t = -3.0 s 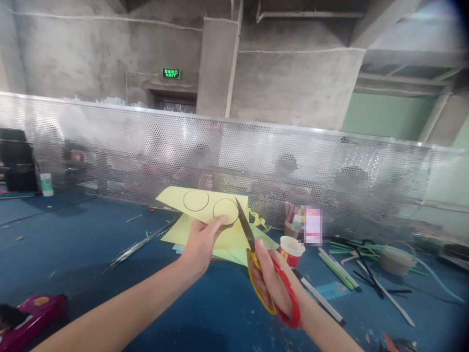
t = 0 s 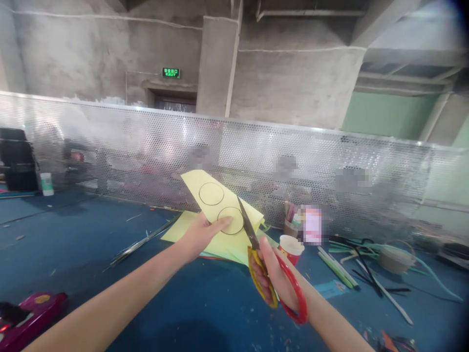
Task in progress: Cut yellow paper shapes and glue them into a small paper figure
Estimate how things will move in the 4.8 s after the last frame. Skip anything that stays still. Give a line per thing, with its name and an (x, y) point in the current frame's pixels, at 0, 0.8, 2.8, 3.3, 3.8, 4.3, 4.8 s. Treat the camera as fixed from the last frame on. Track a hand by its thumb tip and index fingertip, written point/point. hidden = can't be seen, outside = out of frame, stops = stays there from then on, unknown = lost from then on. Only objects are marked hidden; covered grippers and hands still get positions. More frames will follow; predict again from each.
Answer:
red and yellow scissors: (260, 256) (258, 256) hidden (253, 258) (254, 258) (255, 266) (260, 265)
yellow paper sheet with drawn circles: (222, 205) (223, 207) (229, 214) stops
left hand: (232, 217)/(234, 209) (228, 217)/(231, 206) (234, 228)/(235, 210) (233, 227)/(234, 209) (231, 225)/(233, 208) (223, 211)/(226, 205) (226, 218)/(230, 213)

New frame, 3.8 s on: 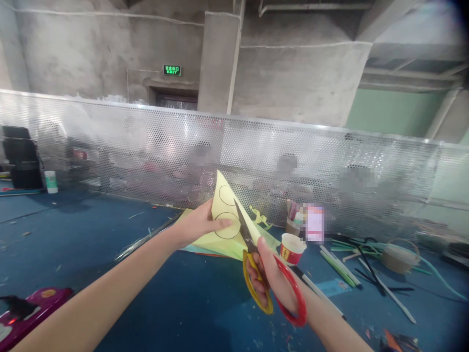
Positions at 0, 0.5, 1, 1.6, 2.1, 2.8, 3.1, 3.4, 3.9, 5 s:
yellow paper sheet with drawn circles: (231, 211) (231, 211) (232, 211) (241, 208) (263, 220) (261, 227) (254, 225) (255, 223) (257, 223) (248, 216)
left hand: (233, 222)/(235, 205) (225, 208)/(228, 203) (228, 215)/(232, 211) (228, 218)/(225, 198) (231, 224)/(227, 208) (232, 225)/(227, 206) (231, 225)/(225, 203) (231, 225)/(225, 203) (230, 224)/(226, 203) (232, 216)/(235, 216)
right hand: (257, 236)/(256, 275) (258, 237)/(255, 292) (263, 235)/(257, 302) (248, 248)/(245, 287) unknown

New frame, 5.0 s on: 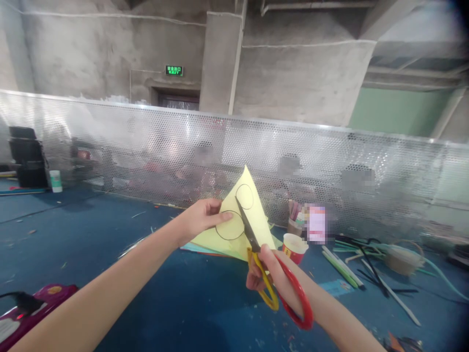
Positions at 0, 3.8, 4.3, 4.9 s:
yellow paper sheet with drawn circles: (251, 215) (294, 248) stops
left hand: (234, 216)/(237, 216) (244, 219)/(244, 225) stops
right hand: (255, 245)/(261, 282) (275, 244)/(249, 275) unknown

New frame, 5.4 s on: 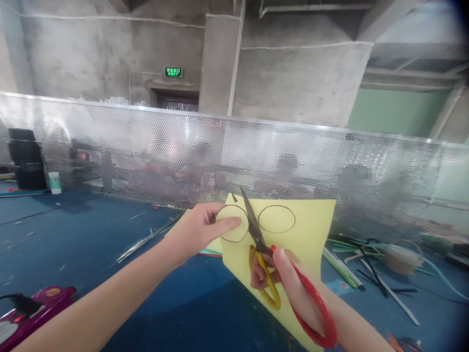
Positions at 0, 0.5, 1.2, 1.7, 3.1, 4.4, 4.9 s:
red and yellow scissors: (267, 256) (267, 258) (268, 258) (270, 258) (271, 258) hidden (302, 264)
yellow paper sheet with drawn circles: (287, 244) (287, 247) (282, 246) (275, 248) (260, 259) (247, 301) (245, 301)
yellow paper circle: (232, 223) (231, 224) (230, 224) (229, 223) (224, 216) hidden (299, 291)
left hand: (242, 220)/(246, 220) (241, 221)/(243, 227) (241, 221)/(244, 227) (240, 219)/(243, 225) (233, 213)/(241, 212) (246, 252)/(249, 256) (240, 261)/(233, 244)
right hand: (267, 244)/(263, 283) (268, 249)/(262, 291) (265, 248)/(274, 290) (264, 246)/(278, 289) (264, 242)/(286, 292) unknown

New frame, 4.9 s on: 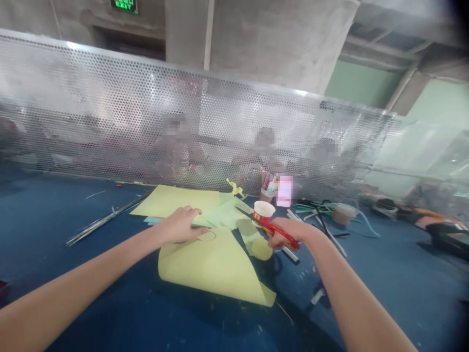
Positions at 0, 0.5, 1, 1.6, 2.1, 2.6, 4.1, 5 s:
red and yellow scissors: (267, 225) (272, 223) (249, 205) (262, 183) (264, 181) hidden (229, 224) (229, 222)
yellow paper sheet with drawn circles: (213, 264) (209, 267) (217, 259) (218, 228) (209, 234) hidden (166, 211) (162, 211)
yellow paper circle: (261, 248) (257, 258) stops
left hand: (208, 230)/(203, 215) (202, 249)/(202, 227) (208, 233)/(198, 224) (198, 192)/(202, 194) (197, 200)/(183, 209) (211, 197)/(194, 153) (165, 176)/(170, 172) (162, 176)/(168, 173)
right hand: (276, 246)/(278, 244) (275, 239)/(279, 238) (238, 222)/(250, 220) (236, 196)/(250, 199) (236, 196)/(252, 197) unknown

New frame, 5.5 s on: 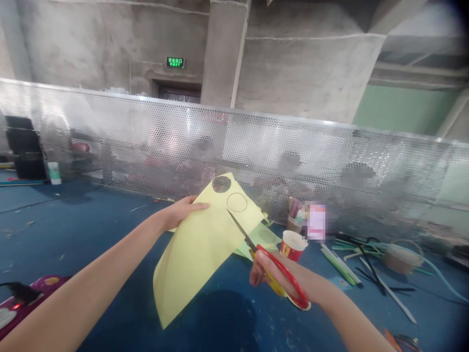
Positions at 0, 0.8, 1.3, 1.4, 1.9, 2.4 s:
yellow paper sheet with drawn circles: (205, 240) (211, 247) (210, 248) (208, 248) (213, 260) (210, 262)
left hand: (211, 207)/(215, 203) (216, 212)/(219, 212) (216, 211)/(219, 212) (217, 210)/(219, 210) (227, 221)/(230, 219) (226, 220)/(229, 219)

